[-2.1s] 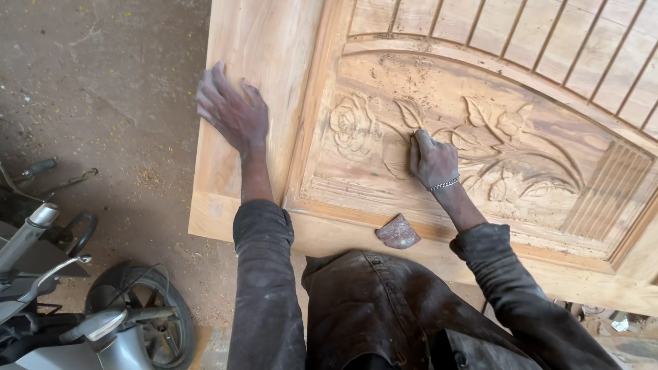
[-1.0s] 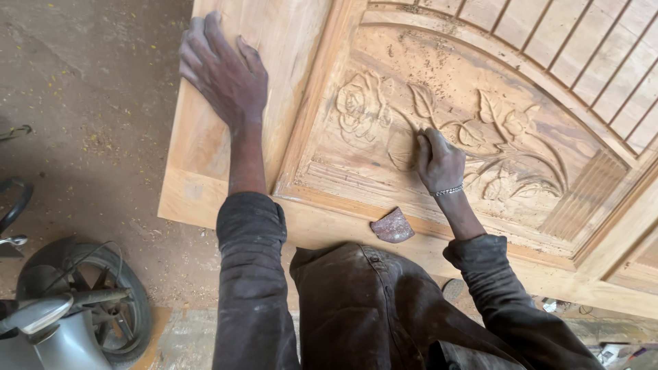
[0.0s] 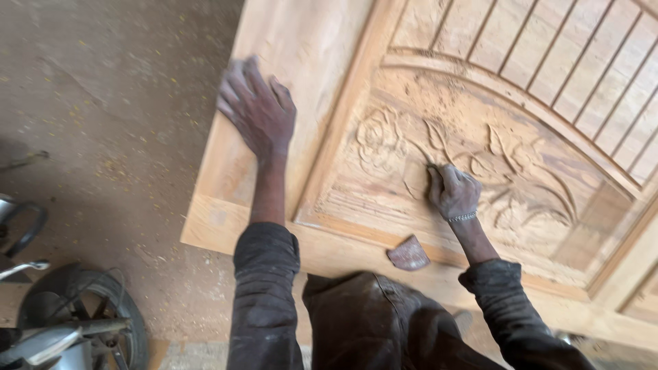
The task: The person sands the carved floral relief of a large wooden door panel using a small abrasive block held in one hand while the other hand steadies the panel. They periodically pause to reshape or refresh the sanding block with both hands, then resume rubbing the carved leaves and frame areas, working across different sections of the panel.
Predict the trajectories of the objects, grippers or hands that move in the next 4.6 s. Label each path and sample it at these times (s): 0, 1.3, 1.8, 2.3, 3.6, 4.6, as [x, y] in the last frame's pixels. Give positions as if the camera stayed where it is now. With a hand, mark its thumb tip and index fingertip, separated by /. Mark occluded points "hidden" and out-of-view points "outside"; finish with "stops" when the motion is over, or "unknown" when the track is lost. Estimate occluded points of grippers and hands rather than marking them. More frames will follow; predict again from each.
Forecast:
small folded sandpaper piece: [433, 168] hidden hidden hidden [421, 157] [423, 162]
left hand: [273, 81]/[251, 58] [275, 70]/[254, 49] [278, 70]/[257, 49] [280, 67]/[258, 45] [266, 85]/[246, 60] [262, 85]/[242, 60]

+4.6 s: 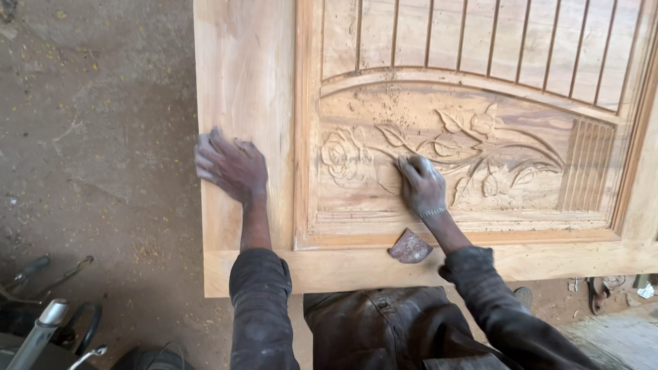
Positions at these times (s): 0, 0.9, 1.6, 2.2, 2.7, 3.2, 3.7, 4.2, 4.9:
small folded sandpaper piece: [401, 159] [377, 165] [379, 164] [436, 190] [444, 210] [406, 162] [396, 162] stops
left hand: [239, 143]/[215, 129] [240, 138]/[215, 125] [239, 127]/[214, 115] [275, 151]/[255, 129] [284, 210]/[249, 201] [291, 200]/[251, 210] [300, 208]/[266, 213] [305, 208]/[271, 211] [295, 170]/[256, 178]
right hand: [403, 169]/[401, 161] [379, 180]/[375, 169] [375, 166]/[373, 156] [429, 190]/[427, 187] [442, 212]/[441, 205] [407, 167]/[405, 161] [401, 167]/[402, 161] [401, 166]/[401, 163] [391, 161]/[396, 161]

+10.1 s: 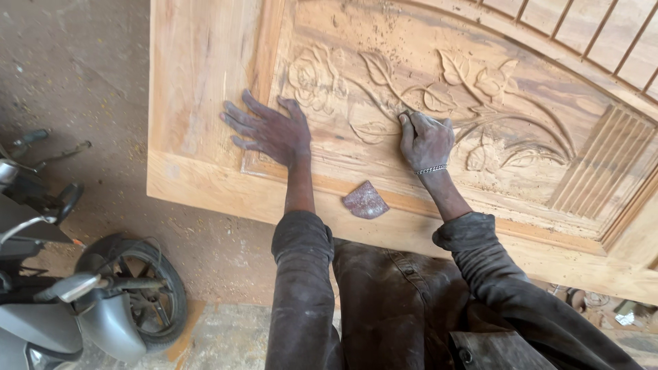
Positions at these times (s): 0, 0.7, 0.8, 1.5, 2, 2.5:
right hand: [402, 115]/[409, 125] [403, 113]/[410, 123] [404, 115]/[409, 124] [401, 116]/[406, 128] [400, 120]/[402, 126] [391, 115]/[393, 119]

